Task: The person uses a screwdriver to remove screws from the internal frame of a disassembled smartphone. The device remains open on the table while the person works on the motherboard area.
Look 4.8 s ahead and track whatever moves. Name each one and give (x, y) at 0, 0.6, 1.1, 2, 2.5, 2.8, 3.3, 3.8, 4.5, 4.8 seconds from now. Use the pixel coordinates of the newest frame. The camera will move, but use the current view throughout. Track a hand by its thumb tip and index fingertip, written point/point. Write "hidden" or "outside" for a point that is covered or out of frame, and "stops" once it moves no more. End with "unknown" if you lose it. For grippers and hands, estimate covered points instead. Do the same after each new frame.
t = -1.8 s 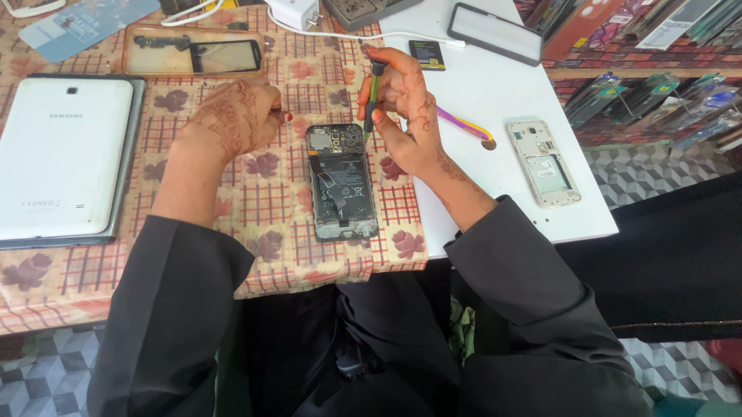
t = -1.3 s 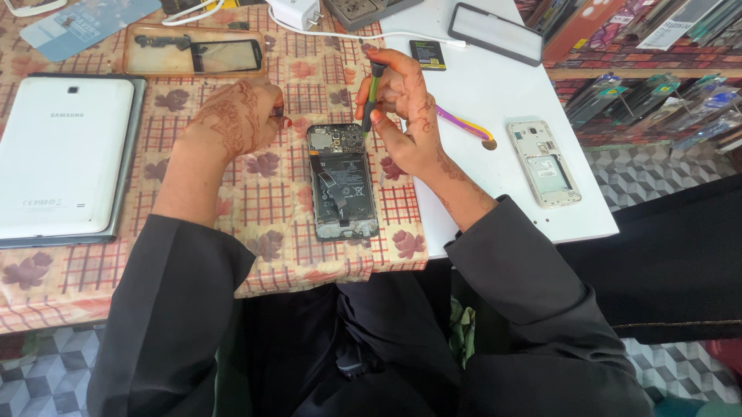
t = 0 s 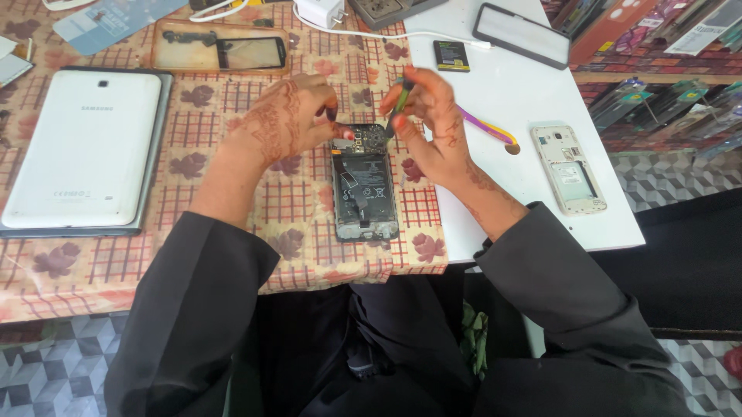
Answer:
left hand: (345, 134)/(325, 110) (360, 186)/(366, 133) (361, 186)/(365, 140) stops
right hand: (395, 123)/(410, 74) (388, 131)/(407, 68) (399, 126)/(415, 62) (398, 124)/(416, 70) (391, 130)/(415, 74) (394, 133)/(419, 75) (397, 119)/(425, 58) (398, 123)/(426, 57) (397, 120)/(425, 56) (385, 131)/(413, 61)

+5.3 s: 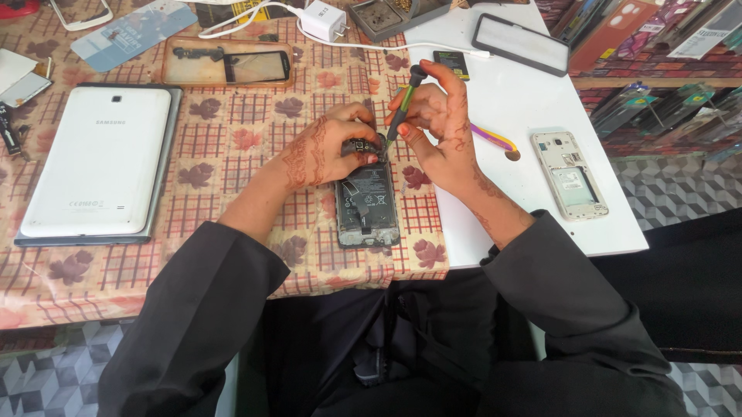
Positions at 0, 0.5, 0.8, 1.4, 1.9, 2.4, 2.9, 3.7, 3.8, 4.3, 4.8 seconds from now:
green and black precision screwdriver: (402, 109) (401, 110) (400, 111) (400, 111) (404, 110) (405, 110) (408, 109) (391, 115) (387, 115) (343, 121) (348, 120)
left hand: (370, 163)/(376, 145) (370, 163)/(378, 151) (371, 163)/(378, 151) (371, 163)/(378, 151) (374, 165)/(378, 151) (372, 164)/(377, 152) (352, 153)/(355, 142) (337, 180)/(313, 153) (334, 183)/(310, 156) stops
right hand: (399, 128)/(426, 64) (399, 130)/(419, 66) (398, 129)/(416, 72) (397, 130)/(417, 72) (398, 129)/(426, 70) (398, 128)/(429, 70) (400, 127)/(437, 71) (380, 136)/(421, 82) (373, 140)/(407, 87) (340, 143)/(352, 88) (344, 140)/(360, 84)

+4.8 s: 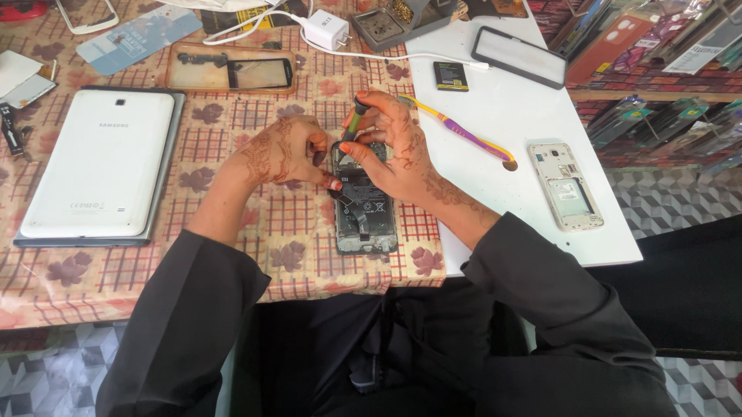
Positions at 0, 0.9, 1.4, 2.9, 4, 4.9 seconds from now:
left hand: (331, 193)/(307, 165) (332, 194)/(310, 165) (333, 192)/(314, 163) (334, 192)/(327, 152) (330, 168)/(334, 152) (332, 194)/(321, 157)
right hand: (347, 148)/(364, 95) (344, 142)/(350, 85) (340, 153)/(349, 99) (353, 149)/(354, 107) (356, 143)/(359, 103) (348, 148)/(361, 96)

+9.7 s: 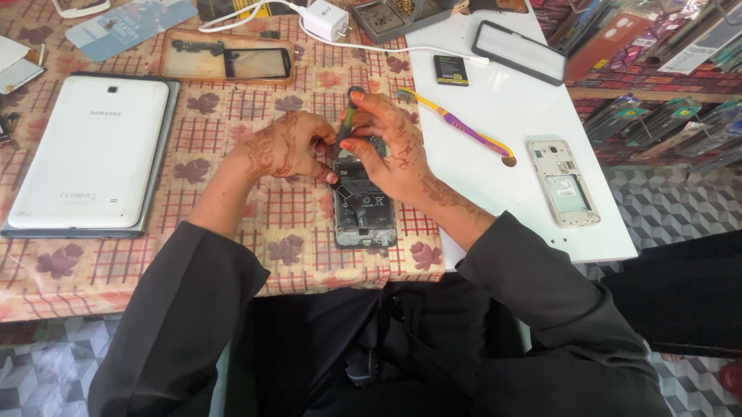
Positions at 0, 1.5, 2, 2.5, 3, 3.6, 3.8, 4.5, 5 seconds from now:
green and black precision screwdriver: (345, 125) (351, 125) (367, 118) (364, 122) (354, 141) (368, 169) (375, 154) (403, 116) (404, 124)
left hand: (331, 185)/(327, 151) (323, 165)/(331, 149) (326, 161)/(333, 152) (323, 160)/(336, 148) (316, 150)/(331, 138) (331, 158)/(333, 144) (326, 164)/(327, 151) (317, 146)/(306, 139) (308, 122)/(301, 123)
right hand: (342, 145)/(351, 95) (356, 138)/(361, 87) (367, 129)/(390, 76) (365, 130)/(384, 80) (356, 154)/(366, 88) (379, 167)/(342, 119) (383, 149)/(360, 93) (396, 125)/(392, 103) (430, 118)/(429, 93)

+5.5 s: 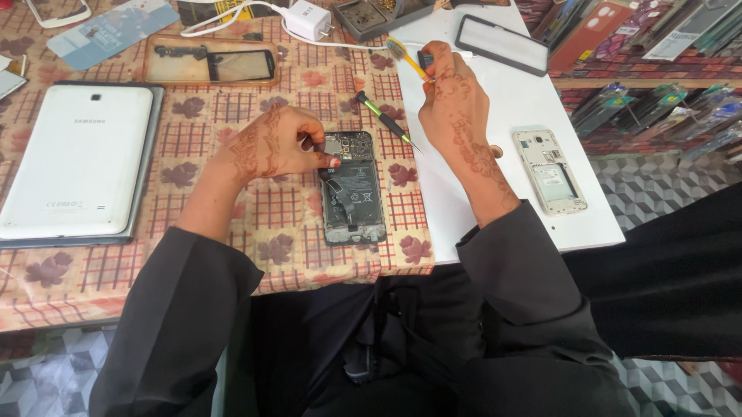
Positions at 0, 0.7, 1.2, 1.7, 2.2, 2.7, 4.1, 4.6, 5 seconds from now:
green and black precision screwdriver: (387, 120) (377, 89) (381, 88) (385, 90) (376, 92) (378, 94) (381, 87) (379, 90) (376, 94)
purple and yellow toothbrush: (431, 81) (450, 120) stops
left hand: (334, 168)/(312, 156) (329, 171)/(308, 155) (329, 171)/(306, 156) (329, 171)/(304, 157) (327, 186)/(303, 165) (328, 186)/(304, 165) (326, 187)/(310, 151) (328, 181)/(329, 131) (329, 181)/(318, 134)
right hand: (431, 89)/(428, 57) (379, 104)/(388, 52) (381, 94)/(412, 37) (383, 92)/(415, 48) (375, 98)/(405, 44) (376, 97)/(405, 48) (382, 92)/(418, 44) (377, 97)/(413, 47) (378, 100)/(411, 50)

